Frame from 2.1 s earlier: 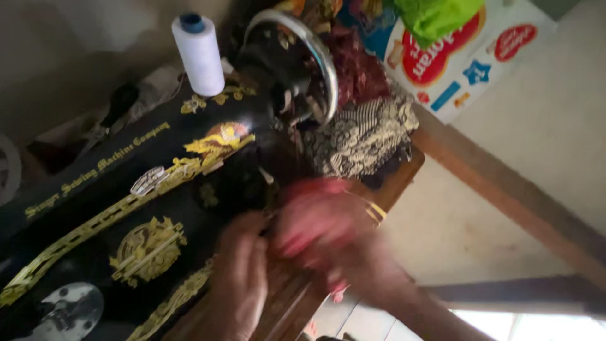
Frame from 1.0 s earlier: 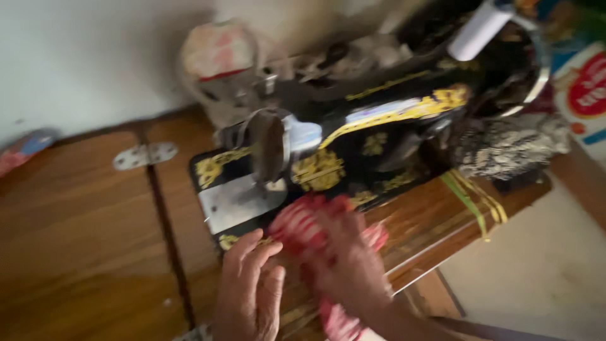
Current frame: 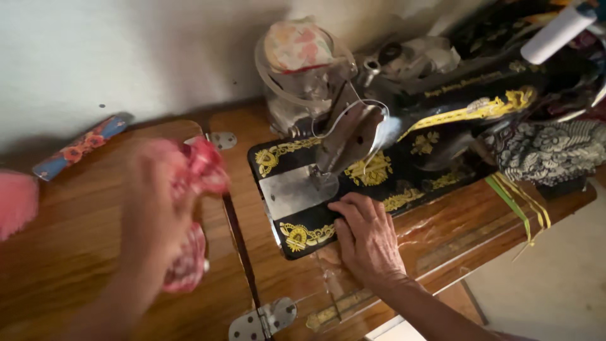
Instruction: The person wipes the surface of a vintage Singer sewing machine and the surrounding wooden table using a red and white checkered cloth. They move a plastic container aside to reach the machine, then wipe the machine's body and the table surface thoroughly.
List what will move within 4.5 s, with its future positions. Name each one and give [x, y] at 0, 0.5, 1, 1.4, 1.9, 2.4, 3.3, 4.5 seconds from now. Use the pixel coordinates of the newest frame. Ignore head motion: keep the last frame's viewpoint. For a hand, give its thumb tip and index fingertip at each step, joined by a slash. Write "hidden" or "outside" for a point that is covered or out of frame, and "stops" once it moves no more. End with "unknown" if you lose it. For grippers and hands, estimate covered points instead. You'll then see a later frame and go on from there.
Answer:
red and white checkered cloth: [189, 194] [160, 176] [173, 192] [232, 231] [235, 262] [222, 279] [135, 258] [220, 194]
left hand: [206, 192]/[190, 169] [176, 173]/[159, 139] [180, 183]/[176, 162] [220, 240]/[219, 204] [216, 275]/[214, 243] [208, 279]/[197, 254] [129, 262]/[107, 236] [224, 196]/[232, 166]
right hand: [338, 221]/[335, 204] [332, 225]/[329, 204] [306, 237]/[300, 216] [306, 238]/[301, 218] [306, 241]/[303, 222] [306, 240]/[301, 221] [304, 242]/[299, 225] [304, 236]/[299, 220]

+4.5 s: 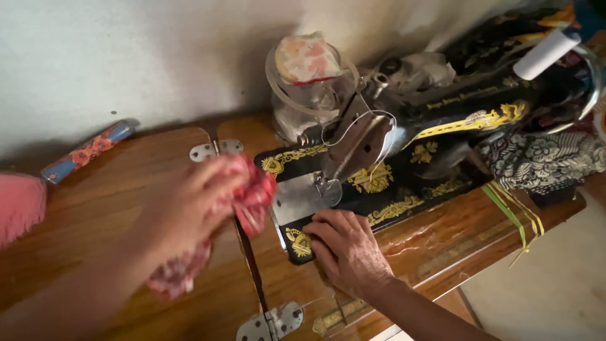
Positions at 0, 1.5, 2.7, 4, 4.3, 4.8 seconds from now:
red and white checkered cloth: [232, 204] [234, 181] [202, 209] [249, 251] [188, 202] [226, 209]
left hand: [236, 205]/[244, 176] [231, 173]/[239, 150] [204, 213]/[203, 187] [224, 259]/[240, 241] [198, 203]/[195, 175] [230, 212]/[231, 185]

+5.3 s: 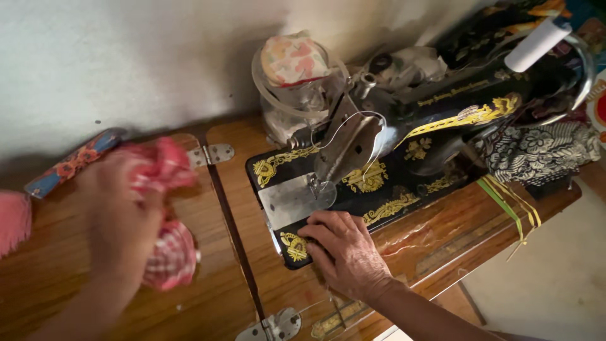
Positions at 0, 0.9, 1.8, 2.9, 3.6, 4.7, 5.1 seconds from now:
red and white checkered cloth: [163, 199] [200, 235] [249, 260] [225, 213] [189, 213] [246, 247] [210, 218]
left hand: [168, 192]/[158, 168] [191, 237]/[194, 208] [224, 266]/[240, 237] [224, 203]/[233, 189] [191, 203]/[190, 181] [230, 247]/[240, 224] [216, 209]/[219, 185]

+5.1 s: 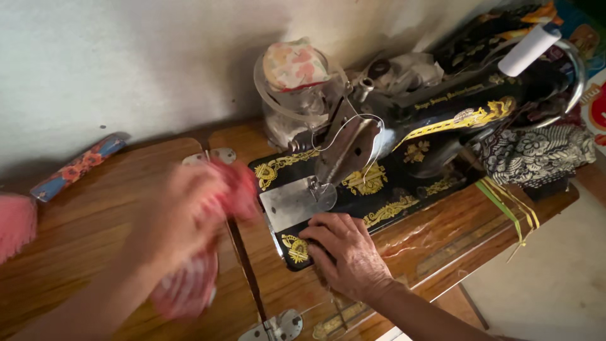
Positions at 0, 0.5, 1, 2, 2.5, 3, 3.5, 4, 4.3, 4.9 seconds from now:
red and white checkered cloth: [213, 218] [197, 223] [178, 223] [193, 242] [204, 242] [203, 246] [198, 248] [210, 257] [170, 240] [178, 249]
left hand: [218, 208]/[221, 185] [208, 208]/[205, 184] [187, 211]/[184, 185] [199, 238]/[201, 210] [204, 240]/[206, 212] [201, 252]/[206, 223] [202, 244]/[205, 220] [213, 254]/[214, 221] [181, 227]/[176, 205] [189, 230]/[175, 208]

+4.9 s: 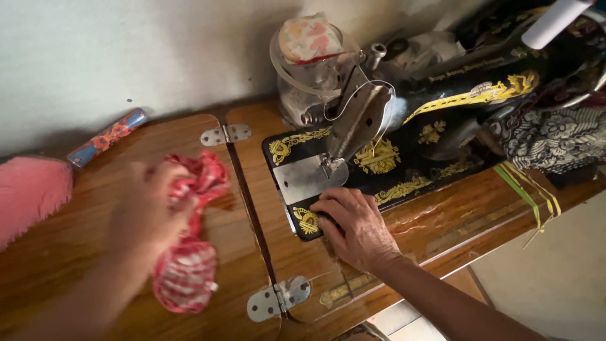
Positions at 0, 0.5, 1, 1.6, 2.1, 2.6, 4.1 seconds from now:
red and white checkered cloth: [192, 220] [294, 232] [355, 252] [381, 238] [417, 225] [447, 206] [432, 215]
left hand: [202, 202]/[188, 181] [256, 212]/[259, 214] [290, 247]/[289, 232] [322, 250]/[324, 228] [371, 249]/[384, 233] [400, 201]/[404, 180] [388, 176]/[411, 170]
right hand: [321, 221]/[317, 209] [303, 270]/[285, 242] [377, 285]/[364, 264] [407, 266]/[398, 250] [439, 250]/[428, 231] [463, 232]/[456, 215] [450, 246]/[436, 222]

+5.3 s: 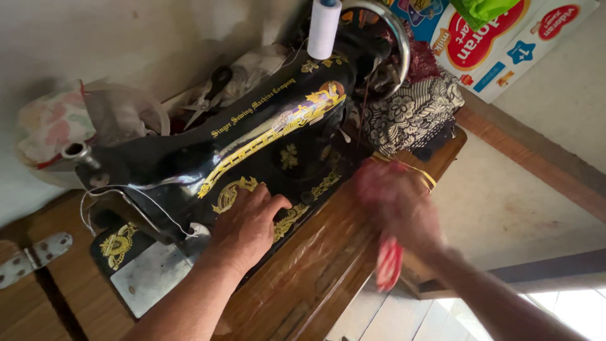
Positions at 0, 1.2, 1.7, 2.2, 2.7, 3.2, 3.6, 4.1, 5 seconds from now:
red and white checkered cloth: [381, 194] [370, 193] [380, 190] [386, 186] [389, 188] [321, 227] outside outside outside
left hand: [267, 221]/[284, 207] [270, 221]/[285, 205] [272, 221]/[285, 206] [271, 222]/[285, 208] [271, 225]/[285, 209] [262, 237]/[276, 221] [172, 331]/[137, 310] outside/[124, 334] outside/[116, 317]
right hand: [376, 201]/[370, 190] [370, 217]/[366, 194] [377, 203]/[372, 183] [383, 198]/[378, 181] [375, 202]/[368, 185] [319, 253]/[307, 232] outside [200, 322]/[189, 303] [194, 323]/[187, 306]

